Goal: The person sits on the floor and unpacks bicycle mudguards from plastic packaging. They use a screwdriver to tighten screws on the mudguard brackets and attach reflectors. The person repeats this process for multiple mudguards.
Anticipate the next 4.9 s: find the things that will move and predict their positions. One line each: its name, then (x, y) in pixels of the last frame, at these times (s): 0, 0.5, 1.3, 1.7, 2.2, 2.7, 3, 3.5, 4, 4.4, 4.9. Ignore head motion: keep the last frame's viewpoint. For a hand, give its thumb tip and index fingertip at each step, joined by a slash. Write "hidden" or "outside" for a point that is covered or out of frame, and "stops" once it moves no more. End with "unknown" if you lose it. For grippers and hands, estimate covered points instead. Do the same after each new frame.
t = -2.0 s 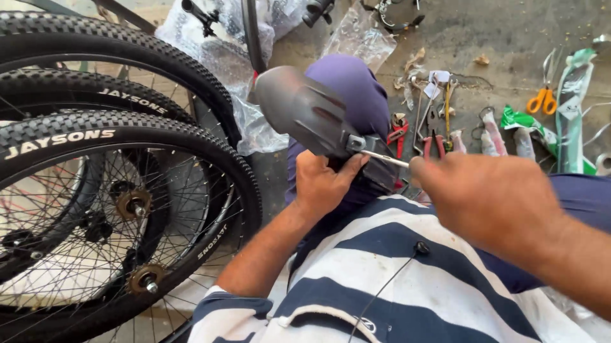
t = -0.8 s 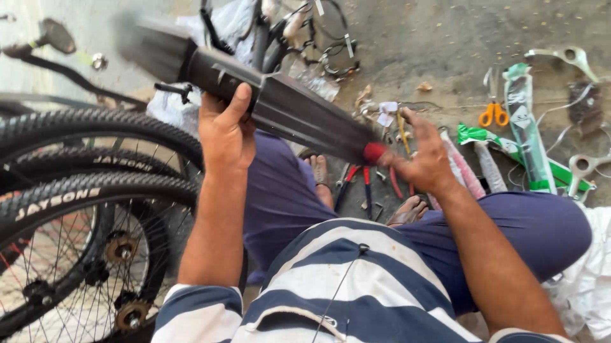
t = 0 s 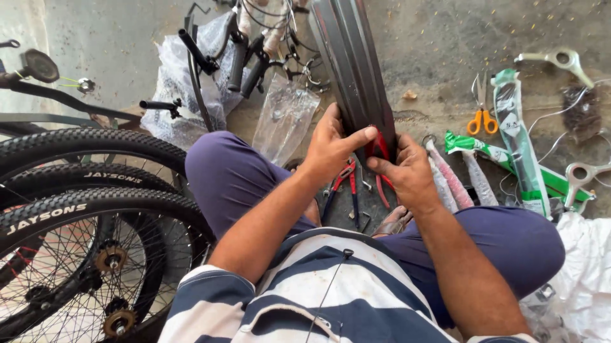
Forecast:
black rear mudguard with red reflector: (351, 67) (427, 98) (515, 64) (536, 149) (488, 215) (448, 232) (453, 197) (416, 124) (296, 141) (283, 140) (237, 146)
clear plastic sleeve: (284, 119) (284, 119) (331, 5) (376, 79) (389, 99) (385, 145) (423, 166) (411, 111) (295, 134) (255, 151) (201, 165)
left hand: (372, 129)/(363, 102) (364, 91)/(360, 87) outside (353, 62)/(379, 36) (364, 119)/(385, 79) (385, 189)/(442, 166) (419, 256)/(477, 256) (375, 166)/(373, 131) (268, 154)/(286, 144) (250, 165)/(264, 138) (192, 113)/(198, 103)
right hand: (371, 160)/(376, 135) (407, 141)/(421, 119) (481, 151)/(510, 121) (574, 285)/(599, 248) (532, 321)/(555, 288) (475, 294)/(492, 264) (463, 243)/(491, 219) (423, 196)/(439, 181) (349, 185)/(343, 173) (286, 165)/(287, 132) (275, 177)/(265, 167)

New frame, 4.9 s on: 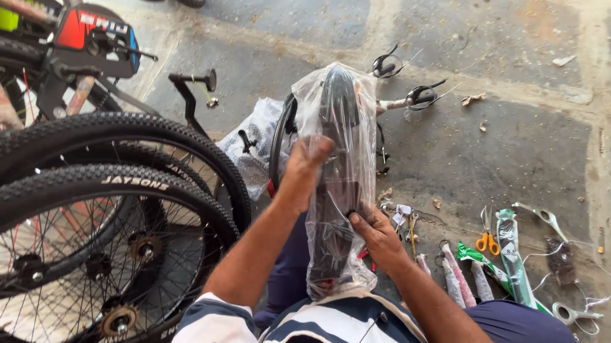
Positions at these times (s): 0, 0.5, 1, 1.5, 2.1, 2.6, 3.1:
black rear mudguard with red reflector: (336, 181) (346, 182) (352, 187) (349, 190) (343, 181) (337, 177) (336, 178)
clear plastic sleeve: (338, 176) (350, 177) (354, 182) (354, 185) (345, 176) (339, 173) (338, 173)
left hand: (324, 145)/(323, 141) (352, 168)/(354, 150) (358, 173)/(358, 161) (358, 184)/(355, 158) (347, 185)/(338, 140) (337, 164)/(342, 154) (337, 163)/(341, 157)
right hand: (353, 216)/(343, 207) (367, 197)/(377, 154) (363, 159)/(358, 157) (359, 158)/(359, 152) (350, 167)/(361, 149) (339, 179)/(340, 165) (335, 180)/(336, 165)

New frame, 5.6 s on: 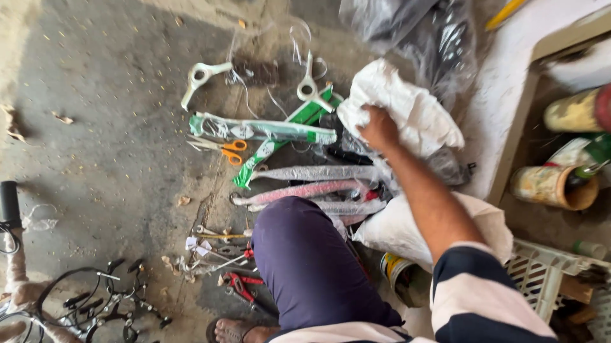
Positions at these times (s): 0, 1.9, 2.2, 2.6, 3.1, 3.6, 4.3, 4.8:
black front mudguard with metal bracket: hidden (401, 123) (441, 97) (288, 105) outside outside outside outside
clear plastic mudguard bag: hidden (410, 113) (450, 68) (300, 78) (183, 285) outside outside outside
white woven sack: (401, 105) (399, 121) stops
right hand: (350, 128)/(356, 102) (433, 107)/(423, 103) (534, 67)/(549, 49) (507, 30)/outside (225, 257)/(211, 223) outside outside outside

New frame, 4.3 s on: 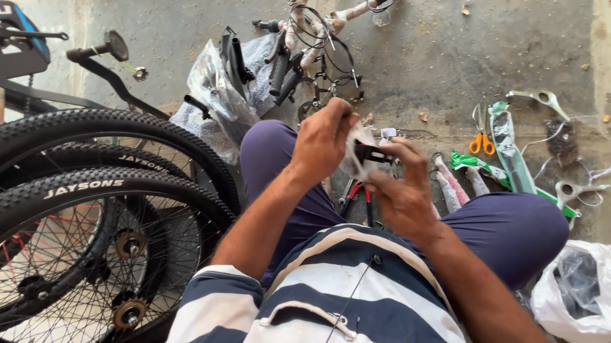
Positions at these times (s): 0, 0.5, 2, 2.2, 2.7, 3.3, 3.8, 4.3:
black front mudguard with metal bracket: (368, 157) (375, 158) (376, 171) (315, 87) (249, 91) (236, 114) (243, 126) (296, 126)
clear plastic mudguard bag: (359, 157) (368, 160) (344, 183) stops
left hand: (359, 119)/(351, 116) (368, 110)/(358, 109) (367, 167)/(382, 147) (284, 82)/(277, 59) (139, 55)/(140, 29) (98, 95)/(106, 71) (102, 105)/(124, 84) (292, 136)/(274, 122)
right hand: (369, 183)/(368, 174) (381, 188)/(387, 176) (443, 105)/(465, 53) (452, 112)/(462, 89) (412, 154)/(381, 148) (375, 169)/(370, 154) (384, 155)/(389, 133) (379, 173)/(391, 174)

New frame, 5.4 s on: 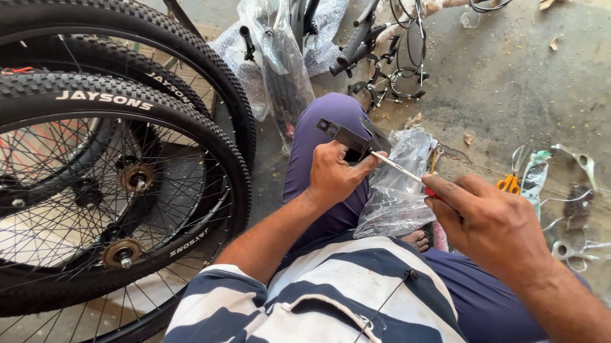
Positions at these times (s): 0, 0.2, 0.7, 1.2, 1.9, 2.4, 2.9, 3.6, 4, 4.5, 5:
red-handled screwdriver: (415, 179) (417, 179) (423, 183) (421, 185) (414, 182) (414, 180) (527, 200) (421, 185) hidden hidden hidden
black front mudguard with metal bracket: (361, 143) (357, 139) (355, 135) (362, 137) (368, 135) (355, 138) (342, 88) (277, 64) (277, 85) (315, 110) (315, 110)
clear plastic mudguard bag: (399, 186) (399, 186) (399, 186) (399, 186) (399, 186) (399, 186) (399, 186) (399, 186) (427, 163) (486, 167) (513, 117)
black rear mudguard with red reflector: hidden hidden hidden hidden hidden hidden hidden (391, 164) (387, 164) (424, 148) (410, 75)
left hand: (383, 156)/(369, 152) (383, 156)/(372, 151) (382, 159)/(371, 150) (379, 164)/(367, 149) (373, 165)/(361, 151) (373, 166)/(360, 150) (282, 121)/(265, 108) (277, 136)/(278, 143) (271, 154)/(267, 152) (359, 109)/(353, 92) (421, 51)/(450, 45)
right hand: (429, 205)/(427, 180) (433, 205)/(431, 179) (434, 199)/(428, 176) (431, 206)/(426, 181) (434, 206)/(429, 188) (431, 199)/(427, 178) (497, 198)/(510, 188) (410, 186)/(421, 185) (390, 166)/(407, 162) (438, 143)/(446, 137) (512, 217)/(526, 208)

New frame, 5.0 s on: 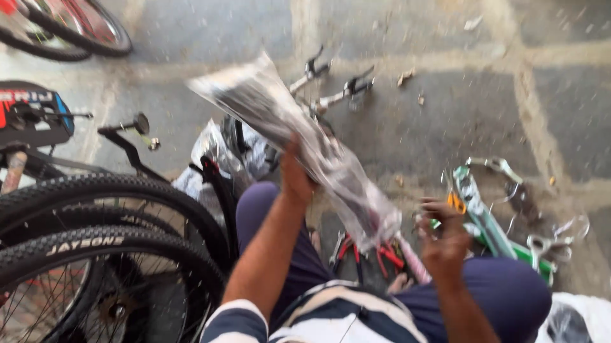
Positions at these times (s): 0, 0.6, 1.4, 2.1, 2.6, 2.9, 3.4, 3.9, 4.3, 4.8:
clear plastic mudguard bag: (301, 152) (282, 156) (260, 157) hidden hidden hidden hidden hidden hidden hidden
black rear mudguard with red reflector: (301, 152) (280, 151) (445, 235) (445, 165) (391, 154) (368, 169) (323, 167) (275, 223) (284, 227) (272, 230)
left hand: (293, 137)/(313, 127) (242, 141)/(281, 120) (183, 123)/(180, 123) (234, 203)/(231, 198) (376, 249)/(372, 221) (353, 202)/(352, 183) (325, 171)/(322, 157) (290, 221)/(286, 209) (292, 233)/(283, 224) (282, 228)/(278, 221)
right hand: (418, 221)/(423, 210) (364, 234)/(358, 219) (515, 280)/(511, 269) (453, 220)/(451, 208) (393, 221)/(391, 207) (384, 223)/(380, 205) (370, 233)/(365, 217) (369, 243)/(371, 238) (374, 242)/(375, 244) (371, 241)/(375, 236)

